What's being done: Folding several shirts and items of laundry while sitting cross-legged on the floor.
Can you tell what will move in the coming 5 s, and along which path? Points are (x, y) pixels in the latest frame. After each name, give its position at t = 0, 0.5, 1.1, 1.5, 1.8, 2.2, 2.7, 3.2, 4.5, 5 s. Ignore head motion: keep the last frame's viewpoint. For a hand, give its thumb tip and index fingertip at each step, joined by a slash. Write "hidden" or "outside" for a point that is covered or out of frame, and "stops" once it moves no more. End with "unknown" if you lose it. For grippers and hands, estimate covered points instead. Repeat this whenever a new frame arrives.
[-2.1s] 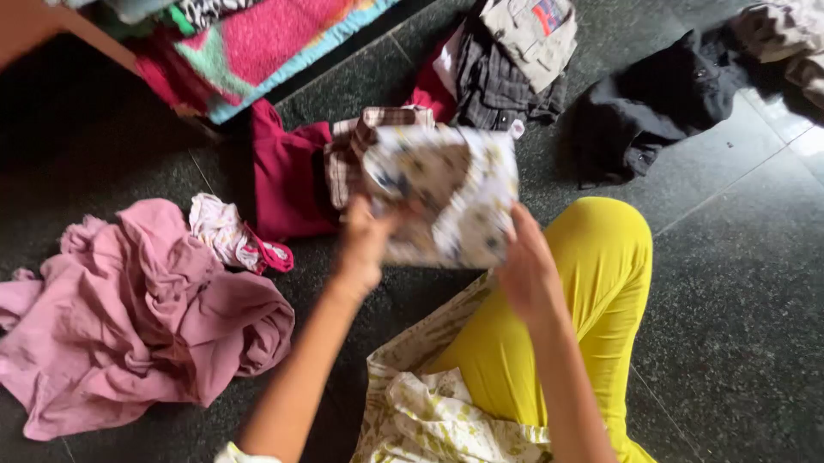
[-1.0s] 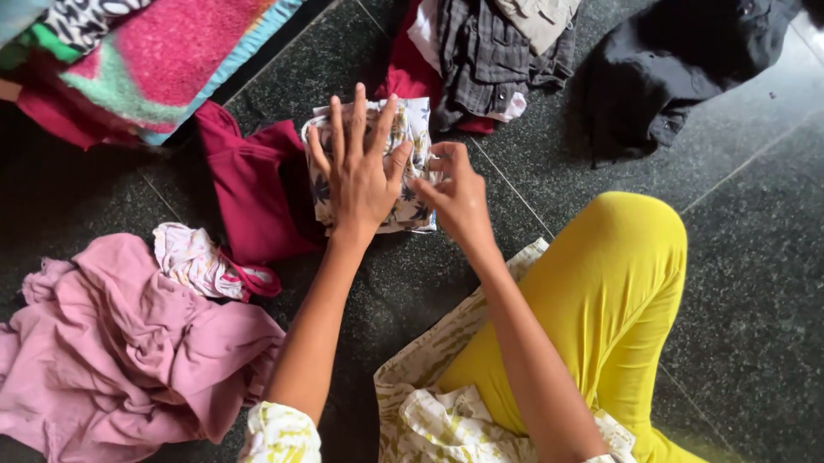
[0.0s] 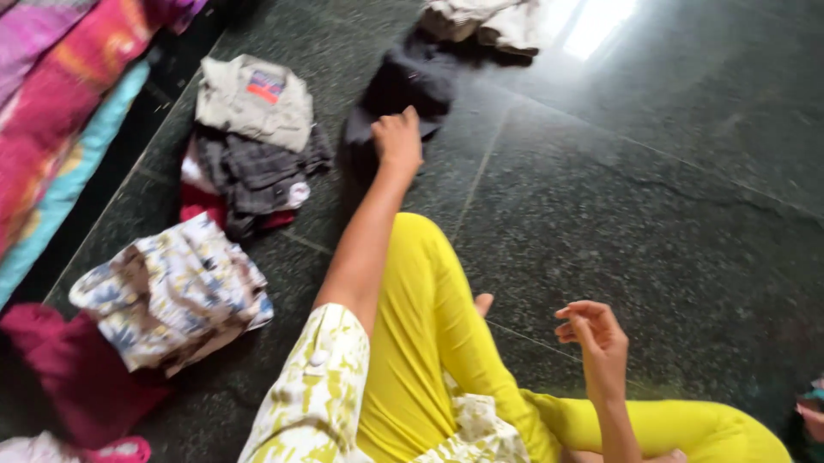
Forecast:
black long-sleeved shirt: (406, 100) (540, 282) (752, 414) outside (747, 243) (562, 321) (587, 256) (553, 255) (542, 255) (550, 271)
left hand: (419, 154)/(407, 110) (515, 263)/(530, 262) outside/(816, 322) (798, 241)/(817, 225) (657, 194)/(647, 198) (482, 288)/(481, 290) (589, 161)/(616, 119) (493, 250)/(502, 243) (487, 238)/(498, 220) (492, 198)/(487, 193)
right hand: (579, 314)/(574, 308) (606, 326)/(587, 306) outside outside outside (612, 412)/(612, 408) (490, 357)/(490, 332) (565, 289)/(594, 236) (610, 308)/(614, 300) (722, 288)/(707, 289)

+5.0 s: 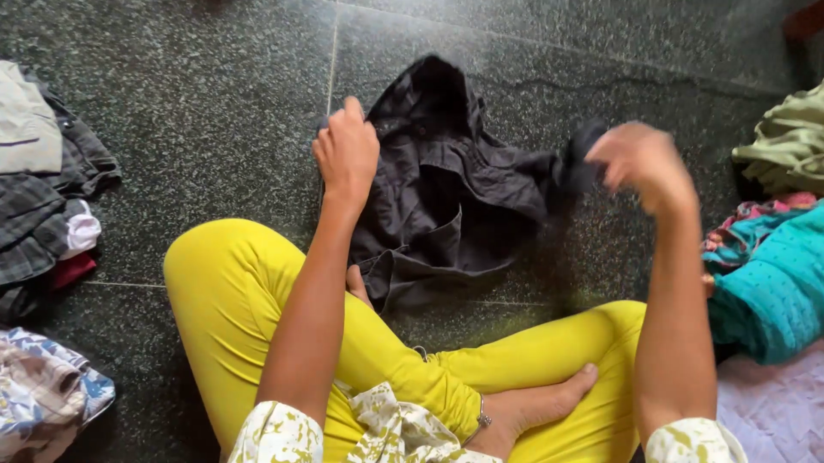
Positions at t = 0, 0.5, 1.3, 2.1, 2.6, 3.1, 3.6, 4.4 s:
black long-sleeved shirt: (444, 186) (473, 113) (494, 111) (496, 141) (494, 149) (493, 123) (506, 147) (499, 127)
left hand: (362, 121)/(354, 116) (413, 162)/(400, 112) (434, 153)/(446, 132) (472, 121)/(473, 104) (504, 112)/(508, 64) unknown
right hand: (611, 149)/(599, 154) (464, 223)/(456, 190) (528, 211)/(513, 180) (531, 237)/(526, 210) (555, 246)/(563, 229) (563, 237)/(569, 236) (603, 246)/(604, 237) (453, 230)/(458, 199)

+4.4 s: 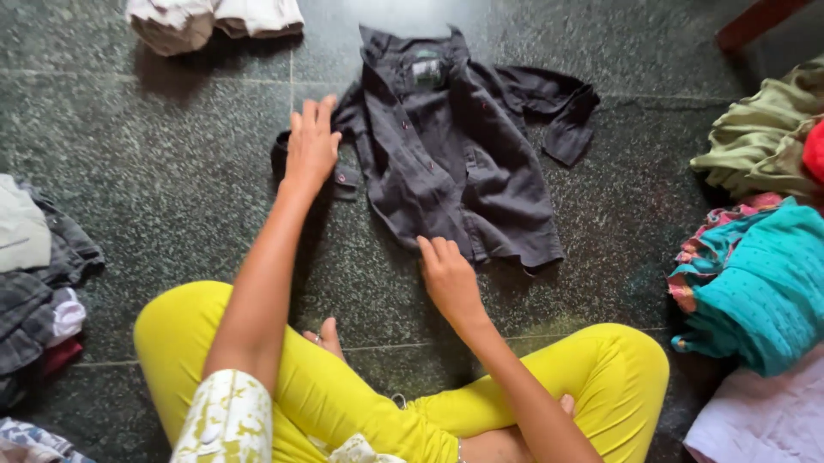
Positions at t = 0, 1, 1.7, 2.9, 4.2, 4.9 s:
black long-sleeved shirt: (451, 161) hidden (428, 196) (432, 169) (431, 183) (434, 184)
right hand: (418, 265)/(418, 235) (652, 165)/(688, 144) (499, 315)/(495, 295) (532, 260)/(547, 244) (510, 201)/(517, 167) (520, 293)/(537, 280)

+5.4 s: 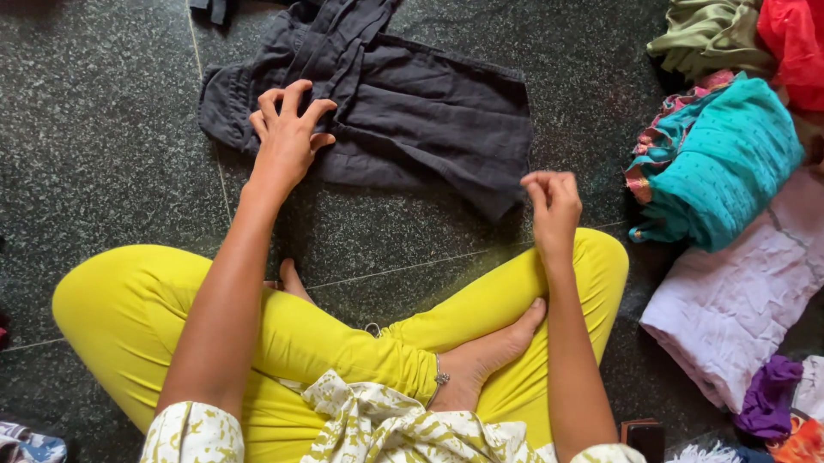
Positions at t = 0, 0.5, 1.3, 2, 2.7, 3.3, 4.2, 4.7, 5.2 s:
black long-sleeved shirt: (386, 113) (388, 121) (387, 121) (384, 112) (391, 108) (385, 118) (371, 115) (377, 126) (378, 131)
left hand: (329, 140)/(333, 109) (339, 145)/(344, 125) (338, 146)/(340, 131) (340, 146)/(346, 126) (339, 133)/(332, 91) (365, 193)/(349, 147) (326, 162)/(289, 112) (299, 141)/(294, 109) (312, 153)/(290, 124)
right hand: (528, 184)/(526, 180) (482, 234)/(501, 222) (516, 181)/(525, 155) (524, 160)/(532, 162) (505, 159)/(524, 132) (392, 200)/(409, 162) (468, 176)/(502, 149) (421, 27)/outside outside

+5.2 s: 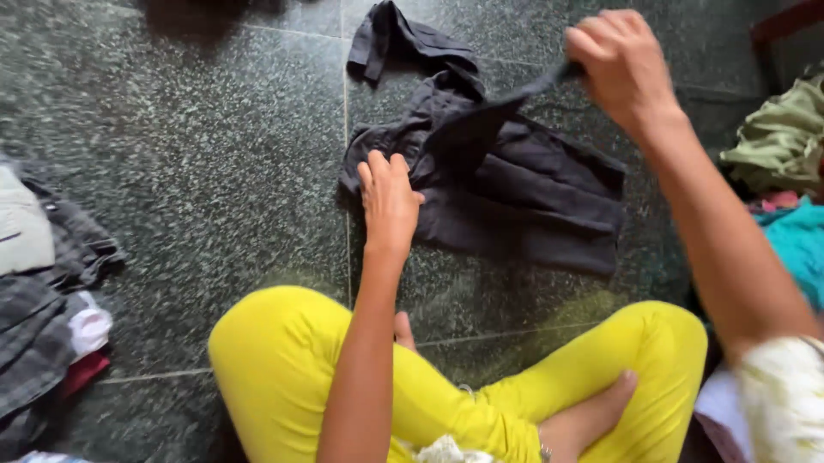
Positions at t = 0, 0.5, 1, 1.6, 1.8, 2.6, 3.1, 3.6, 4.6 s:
black long-sleeved shirt: (489, 186) (493, 170) (509, 179) (446, 217) (452, 230) (467, 241) (482, 268) (454, 258) (468, 213)
left hand: (416, 194)/(404, 166) (402, 184)/(405, 183) (434, 210)/(443, 202) (387, 249)/(381, 242) (386, 263)/(379, 250) (397, 70)/(400, 57) (348, 249)/(353, 222) (409, 225)/(396, 182) (428, 232)/(452, 198)
right hand: (582, 68)/(587, 59) (586, 246)/(589, 237) (598, 259)/(595, 237) (536, 289)/(540, 281) (551, 292)/(545, 285) (581, 226)/(592, 215) (585, 278)/(585, 266) (571, 256)/(577, 244) (572, 246)/(572, 231)

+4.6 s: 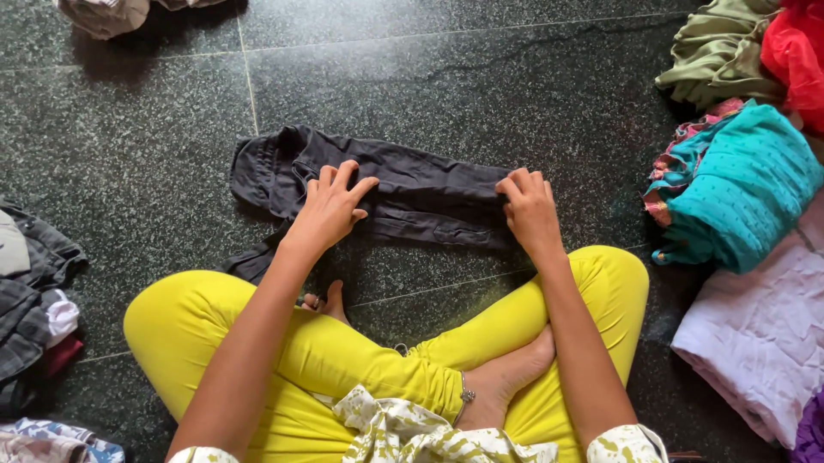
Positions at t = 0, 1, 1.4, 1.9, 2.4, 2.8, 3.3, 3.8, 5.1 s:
black long-sleeved shirt: (393, 190) (387, 194) (395, 181) (392, 174) (392, 174) (387, 173) stops
left hand: (361, 216)/(374, 179) (343, 163)/(319, 132) (290, 192)/(268, 184) (333, 246)/(313, 232) (333, 225)/(330, 227) (315, 227)/(310, 217) (316, 205)/(320, 182) (294, 188)/(286, 175) (285, 194)/(282, 170)
right hand: (505, 205)/(498, 190) (475, 188)/(503, 167) (480, 177)/(507, 155) (420, 234)/(423, 221) (341, 284)/(345, 269) (352, 286)/(346, 285) (385, 272)/(364, 282) (379, 294)/(337, 312) (452, 224)/(460, 204)

